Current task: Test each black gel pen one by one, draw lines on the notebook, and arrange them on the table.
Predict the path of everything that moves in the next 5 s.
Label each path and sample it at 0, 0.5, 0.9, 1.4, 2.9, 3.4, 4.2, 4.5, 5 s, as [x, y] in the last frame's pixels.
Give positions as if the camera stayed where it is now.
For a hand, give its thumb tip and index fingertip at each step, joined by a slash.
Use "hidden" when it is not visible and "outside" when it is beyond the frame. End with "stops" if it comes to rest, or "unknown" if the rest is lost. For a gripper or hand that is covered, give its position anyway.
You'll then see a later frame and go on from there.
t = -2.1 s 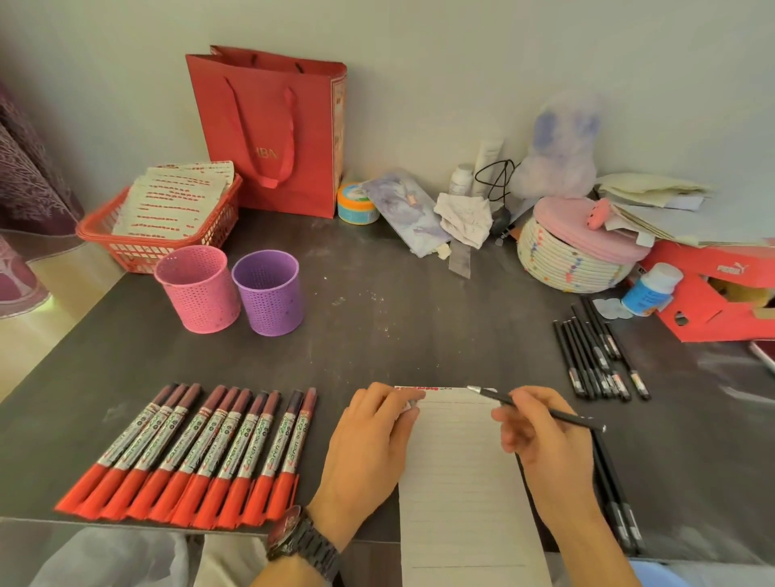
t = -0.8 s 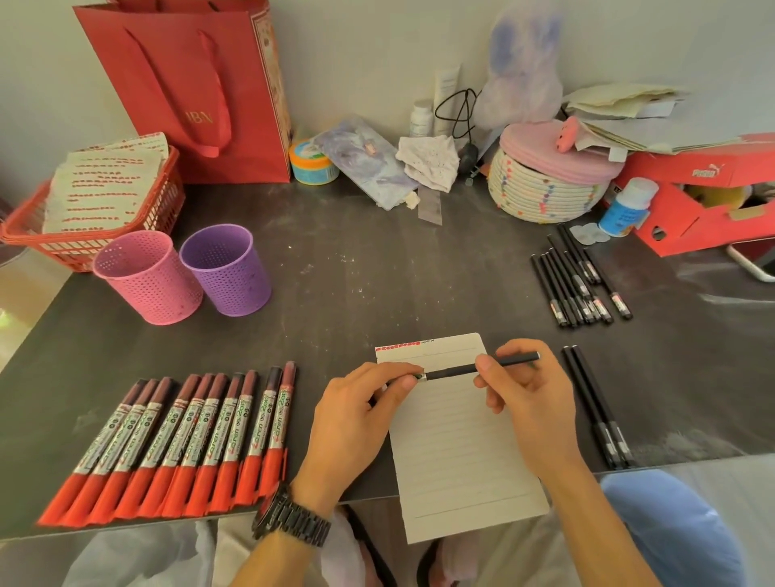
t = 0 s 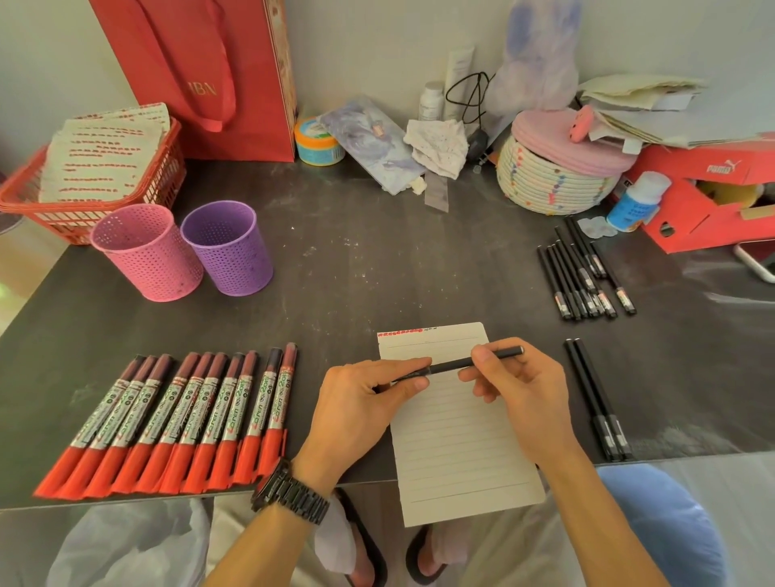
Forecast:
black gel pen: [452, 366] [592, 337] [656, 378] [624, 395] [613, 395] stops
black gel pen: [553, 282] [553, 282] [553, 282] [553, 282] [548, 269] [533, 282] [477, 371] [470, 376] [469, 381]
left hand: [420, 381]/[424, 355] [417, 368]/[395, 326] [418, 369]/[396, 329] [419, 368]/[397, 327] [416, 366]/[398, 326] [414, 366]/[398, 325] [438, 395]/[428, 362] [428, 388]/[418, 372] [438, 385]/[399, 411]
right hand: [474, 348]/[472, 351] [588, 327]/[572, 331] [641, 381]/[647, 364] [611, 396]/[617, 375] [551, 280]/[561, 278] [539, 265]/[533, 285] [460, 381]/[458, 370] [457, 372]/[452, 370] [449, 381]/[443, 383]

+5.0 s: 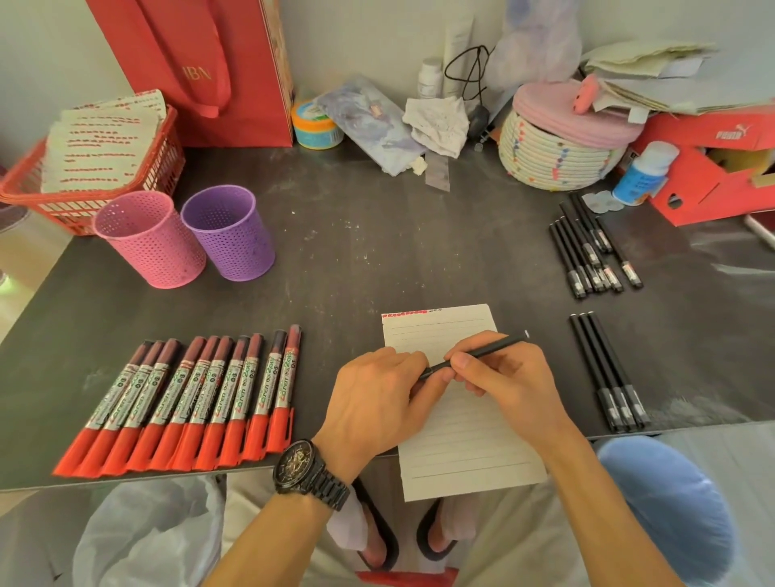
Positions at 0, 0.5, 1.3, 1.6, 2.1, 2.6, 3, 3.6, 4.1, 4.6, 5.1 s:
black gel pen: [472, 355] [470, 354] [509, 282] [512, 280] [504, 287] [501, 287] [500, 287] [504, 286] [528, 288] [507, 327] [496, 333]
left hand: [441, 361]/[404, 388] [445, 361]/[395, 392] [436, 366]/[411, 329] [432, 355]/[409, 337] [431, 357]/[409, 337] [432, 356]/[407, 342] [431, 356]/[406, 338] [430, 355]/[408, 334] [430, 350]/[406, 334] [413, 343]/[416, 320] [417, 343]/[420, 329]
right hand: [452, 356]/[446, 358] [460, 351]/[449, 354] [474, 264]/[469, 285] [469, 268]/[481, 294] [468, 287]/[479, 304] [464, 286]/[475, 304] [466, 287]/[474, 304] [469, 286]/[477, 303] [510, 272]/[491, 276] [501, 320]/[492, 320] [498, 328]/[493, 330]

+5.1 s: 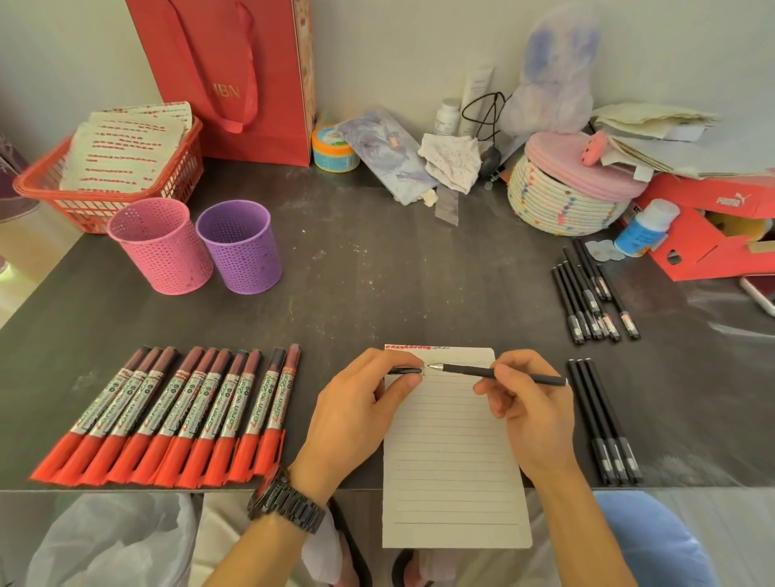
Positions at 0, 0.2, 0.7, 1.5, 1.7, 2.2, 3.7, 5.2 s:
black gel pen: [496, 374] [493, 374] [467, 372] [450, 372] [454, 367] [516, 345] [634, 423] [627, 420]
black gel pen: [567, 304] [567, 304] [567, 304] [567, 304] [567, 304] [567, 304] [567, 304] [556, 289]
left hand: [416, 376]/[420, 361] [415, 375]/[419, 360] [417, 378]/[422, 361] [411, 373]/[419, 354] [411, 377]/[419, 354] [420, 381]/[415, 346] [418, 383]/[404, 351] [415, 383]/[405, 349]
right hand: [498, 367]/[493, 370] [499, 368]/[490, 370] [482, 365]/[484, 360] [471, 366]/[464, 369] [474, 363]/[467, 363] [501, 340]/[486, 348] [617, 410]/[622, 403] [567, 304]/[578, 307]

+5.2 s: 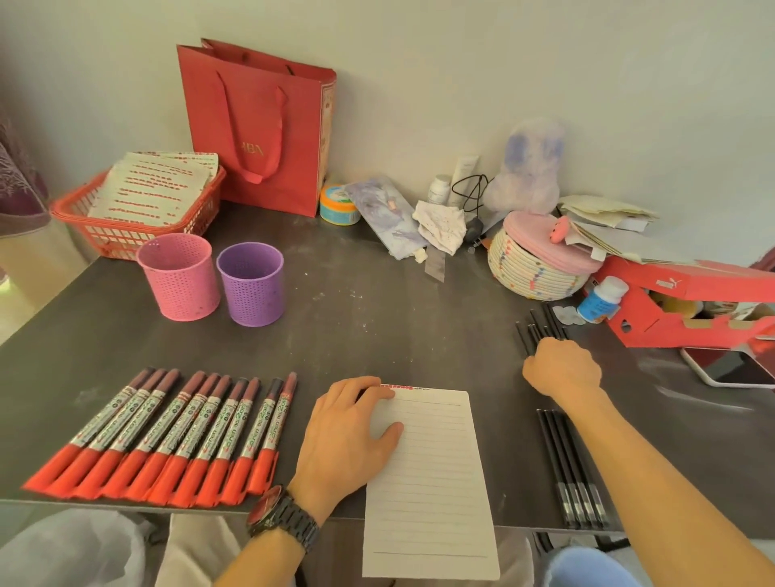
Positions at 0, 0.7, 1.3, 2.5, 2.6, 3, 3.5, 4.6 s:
black gel pen: [527, 345] [448, 420] [469, 419] [477, 381] [478, 381] [473, 381] [471, 381] [482, 379]
lined white notebook: [427, 477] [427, 477] [427, 477] [415, 498] stops
left hand: [400, 420]/[393, 388] [410, 425]/[404, 426] [419, 421]/[396, 400] [404, 432]/[402, 410] [406, 432]/[398, 414] [403, 429]/[399, 410] stops
right hand: [536, 359]/[545, 363] [425, 412]/[417, 424] [471, 405]/[464, 418] [443, 371]/[450, 392] [444, 375]/[451, 393] [441, 375]/[447, 396] [440, 376]/[446, 396] [447, 366]/[453, 389]

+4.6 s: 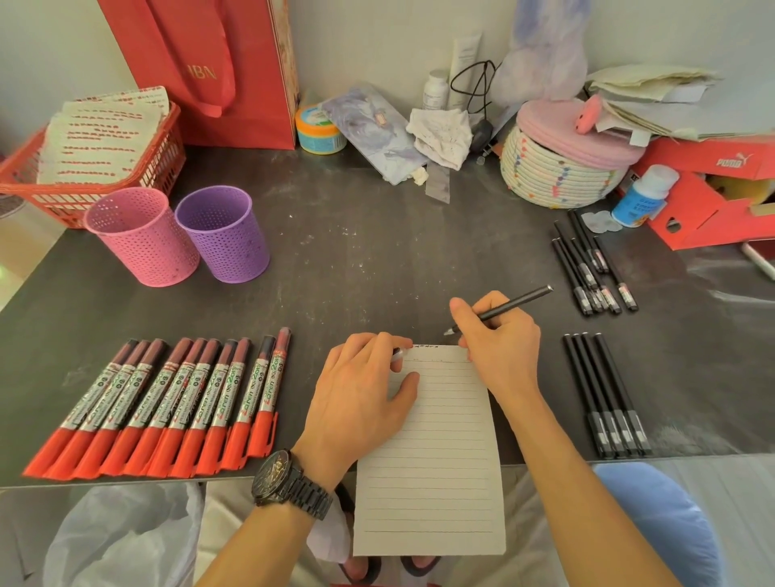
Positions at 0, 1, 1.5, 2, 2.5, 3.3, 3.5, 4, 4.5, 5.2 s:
black gel pen: [498, 310] [496, 342] [491, 346] [472, 353] [465, 355] [491, 335] [592, 331] [649, 389] [644, 396] [634, 392]
left hand: [414, 371]/[407, 351] [411, 360]/[412, 341] [412, 361]/[415, 346] [413, 362]/[417, 347] [415, 370]/[418, 351] [415, 370]/[410, 338] [414, 377]/[404, 336] [415, 372]/[397, 333] stops
right hand: [455, 300]/[464, 325] [491, 329]/[481, 340] [477, 333]/[470, 345] [467, 344]/[455, 345] [454, 350]/[445, 348] [462, 333]/[459, 339] [569, 318]/[559, 332] [626, 393]/[636, 367] [631, 391]/[638, 384] [613, 310]/[622, 313]

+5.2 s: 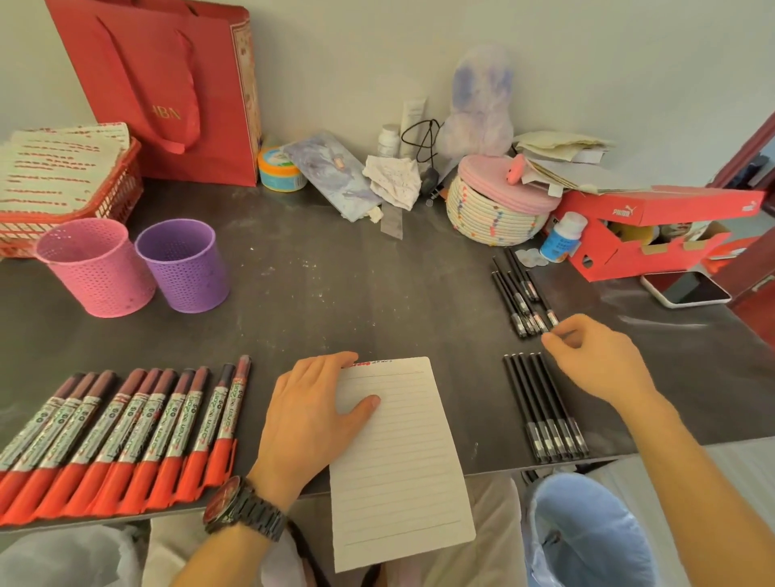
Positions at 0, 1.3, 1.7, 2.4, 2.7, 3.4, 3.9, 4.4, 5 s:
black gel pen: [507, 304] [421, 384] [416, 391] [450, 325] [444, 330] [438, 332] [440, 331] [441, 331] [468, 337]
left hand: [375, 392]/[355, 354] [380, 399]/[377, 382] [387, 397]/[340, 427] [386, 404]/[362, 357] [383, 399]/[362, 363] [388, 398]/[362, 358] [387, 398]/[361, 359] [388, 398]/[362, 361] [356, 374]/[365, 367]
right hand: [542, 332]/[550, 334] [391, 382]/[383, 383] [398, 379]/[390, 395] [418, 310]/[417, 327] [409, 319]/[419, 340] [406, 325]/[413, 343] [407, 326]/[413, 342] [410, 328]/[415, 343] [452, 327]/[438, 326]

